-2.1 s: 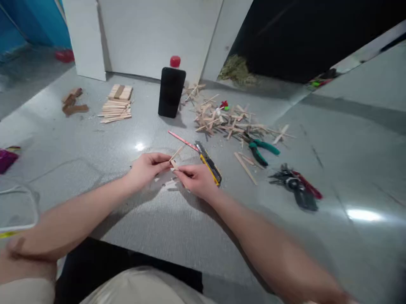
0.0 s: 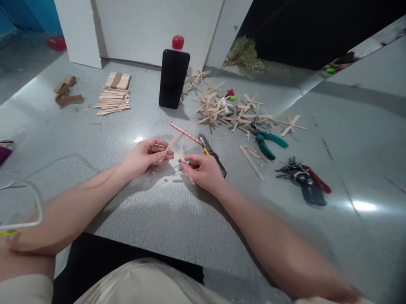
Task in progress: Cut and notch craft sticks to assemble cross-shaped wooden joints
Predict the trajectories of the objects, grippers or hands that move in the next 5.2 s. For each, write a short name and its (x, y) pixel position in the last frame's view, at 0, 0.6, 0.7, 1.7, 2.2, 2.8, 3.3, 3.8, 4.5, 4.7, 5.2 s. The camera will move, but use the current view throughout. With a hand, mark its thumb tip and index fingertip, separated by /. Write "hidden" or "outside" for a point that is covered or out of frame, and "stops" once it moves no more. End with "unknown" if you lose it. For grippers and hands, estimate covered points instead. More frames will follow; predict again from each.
notched flat wooden craft stick: (170, 147) (174, 153) (177, 154) (173, 150) (167, 165) (162, 164) (146, 140) (132, 146) (139, 142) (161, 167) (146, 141)
notched flat wooden craft stick: (186, 167) (187, 171) (187, 171) (187, 171) (174, 179) (176, 179) (183, 153) (190, 149) (186, 151) (185, 149) (182, 149)
left hand: (169, 155)/(166, 148) (172, 163)/(169, 157) (174, 166)/(171, 160) (168, 159)/(170, 155) (165, 165)/(175, 165) (166, 169)/(166, 171) (149, 146)/(141, 145) (134, 169)/(121, 158) (145, 149)/(134, 149) (167, 189)/(154, 169) (146, 141)/(144, 144)
right hand: (180, 164)/(182, 168) (184, 160)/(183, 151) (185, 161)/(184, 146) (188, 161)/(186, 151) (181, 176)/(177, 177) (183, 170)/(191, 173) (191, 157)/(190, 152) (194, 156)/(194, 148) (191, 156)/(183, 152) (192, 154)/(184, 150) (190, 157)/(181, 148)

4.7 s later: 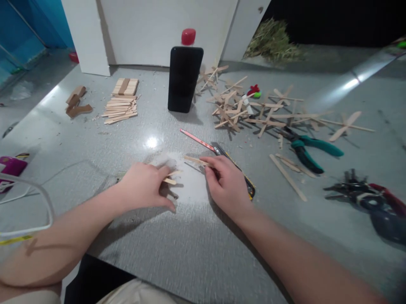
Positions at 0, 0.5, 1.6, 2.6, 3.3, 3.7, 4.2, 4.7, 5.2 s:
notched flat wooden craft stick: (170, 180) (152, 151) (180, 162) (185, 162) (184, 161) (185, 162) (186, 166) (181, 159) (185, 161)
notched flat wooden craft stick: (197, 160) (195, 162) (206, 166) stops
left hand: (176, 208)/(162, 182) (153, 153)/(151, 155) (187, 178)/(185, 174) (183, 177)/(190, 170) (186, 177)/(189, 169) (186, 179)/(189, 171) (186, 181)/(190, 175) (181, 173)/(183, 164) (184, 176)/(180, 169)
right hand: (207, 167)/(197, 162) (203, 170)/(193, 159) (197, 181)/(195, 180) (198, 180)/(186, 171) (198, 181)/(185, 172) (198, 182)/(185, 173) (197, 183)/(184, 177) (199, 176)/(188, 169) (199, 182)/(188, 176)

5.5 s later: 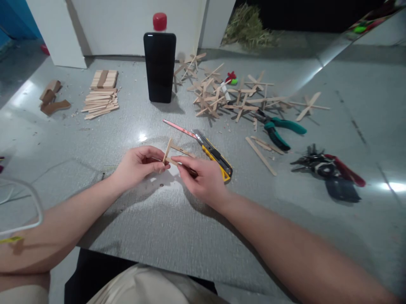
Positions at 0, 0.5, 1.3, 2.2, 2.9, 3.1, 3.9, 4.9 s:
notched flat wooden craft stick: (167, 151) (169, 155) (181, 160) (181, 161) (184, 161) (183, 162) (180, 170) (180, 172)
thin tapered wooden stick: (177, 163) (177, 165) (173, 169) (172, 169) (173, 167) (175, 169) (171, 173) (170, 175)
left hand: (167, 166)/(164, 159) (168, 171)/(167, 165) (163, 172)/(172, 176) (164, 175)/(168, 177) (166, 174)/(167, 172) (165, 175)/(169, 175) (166, 173)/(167, 174) (171, 177)/(171, 172)
right hand: (180, 168)/(169, 162) (180, 168)/(168, 166) (175, 166)/(176, 162) (176, 168)/(175, 165) (179, 169)/(179, 165) (178, 170)/(177, 165) (174, 178)/(175, 174) (175, 178)/(174, 176)

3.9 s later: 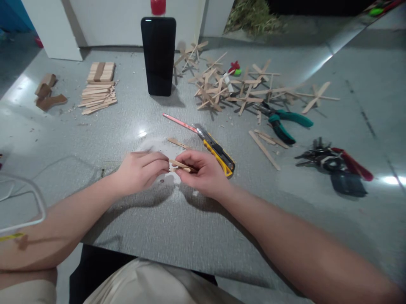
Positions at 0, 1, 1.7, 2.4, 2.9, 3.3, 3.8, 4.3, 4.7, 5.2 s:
thin tapered wooden stick: (171, 169) (171, 171) (169, 170) (171, 174) (172, 173) (172, 174) (171, 175) (170, 177) (165, 170) (161, 169)
left hand: (166, 169)/(167, 170) (171, 173)/(171, 168) (160, 171)/(169, 171) (164, 176)/(168, 180) (165, 177)/(170, 180) (167, 178)/(169, 180) (163, 180)/(167, 178) (161, 181)/(167, 171) (163, 176)/(170, 168) (164, 175)/(167, 171)
right hand: (174, 174)/(176, 170) (176, 174)/(174, 172) (177, 175)/(176, 173) (174, 179)/(174, 174) (174, 178)/(174, 173) (175, 178)/(173, 175) (173, 179)/(173, 175) (174, 179)/(174, 176) (177, 171)/(178, 169) (178, 164)/(178, 168)

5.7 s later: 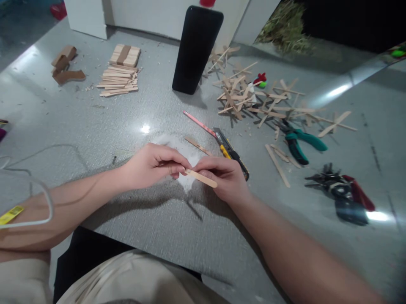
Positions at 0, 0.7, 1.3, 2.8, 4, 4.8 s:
notched flat wooden craft stick: (200, 177) (205, 180) (208, 177) (208, 180) (212, 160) (211, 160)
thin tapered wooden stick: (185, 171) (188, 175) (190, 174) (191, 177) (199, 168) (194, 166)
left hand: (184, 170)/(190, 173) (188, 175)/(192, 177) (190, 174)/(192, 176) (193, 180)/(191, 179) (186, 175)/(194, 178) (184, 172)/(184, 175)
right hand: (194, 172)/(190, 175) (193, 174)/(189, 175) (195, 172)/(193, 175) (195, 178)/(195, 175) (208, 166)/(206, 165) (203, 165)/(203, 166)

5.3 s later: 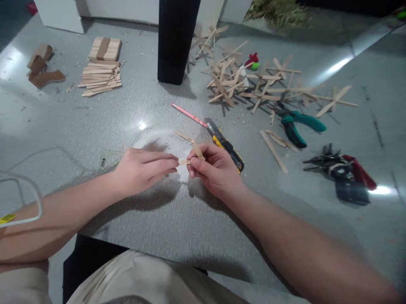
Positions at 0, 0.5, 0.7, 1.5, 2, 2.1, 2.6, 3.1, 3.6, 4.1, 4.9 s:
notched flat wooden craft stick: (198, 152) (196, 154) (194, 157) (194, 155) (195, 153) (194, 153) (194, 153) (193, 153) (193, 154) (196, 150) (214, 134)
thin tapered wooden stick: (183, 162) (181, 163) (180, 165) (180, 166) (181, 163) (181, 163) (180, 164) (180, 164) (181, 165) (176, 165) (190, 141)
left hand: (174, 170)/(175, 171) (167, 167)/(174, 171) (168, 165)/(171, 169) (172, 168)/(174, 165) (167, 172)/(179, 173) (166, 173)/(177, 173) (165, 167)/(174, 170) (166, 168)/(174, 170) (168, 168)/(171, 170) (159, 154)/(163, 156) (150, 140)/(159, 136)
right hand: (189, 161)/(190, 163) (184, 163)/(186, 163) (180, 169)/(186, 166) (182, 165)/(189, 166) (183, 161)/(192, 166) (183, 161)/(192, 166) (184, 160)/(192, 166) (182, 160)/(192, 168) (182, 161)/(190, 168) (185, 157)/(196, 164) (202, 138)/(204, 144)

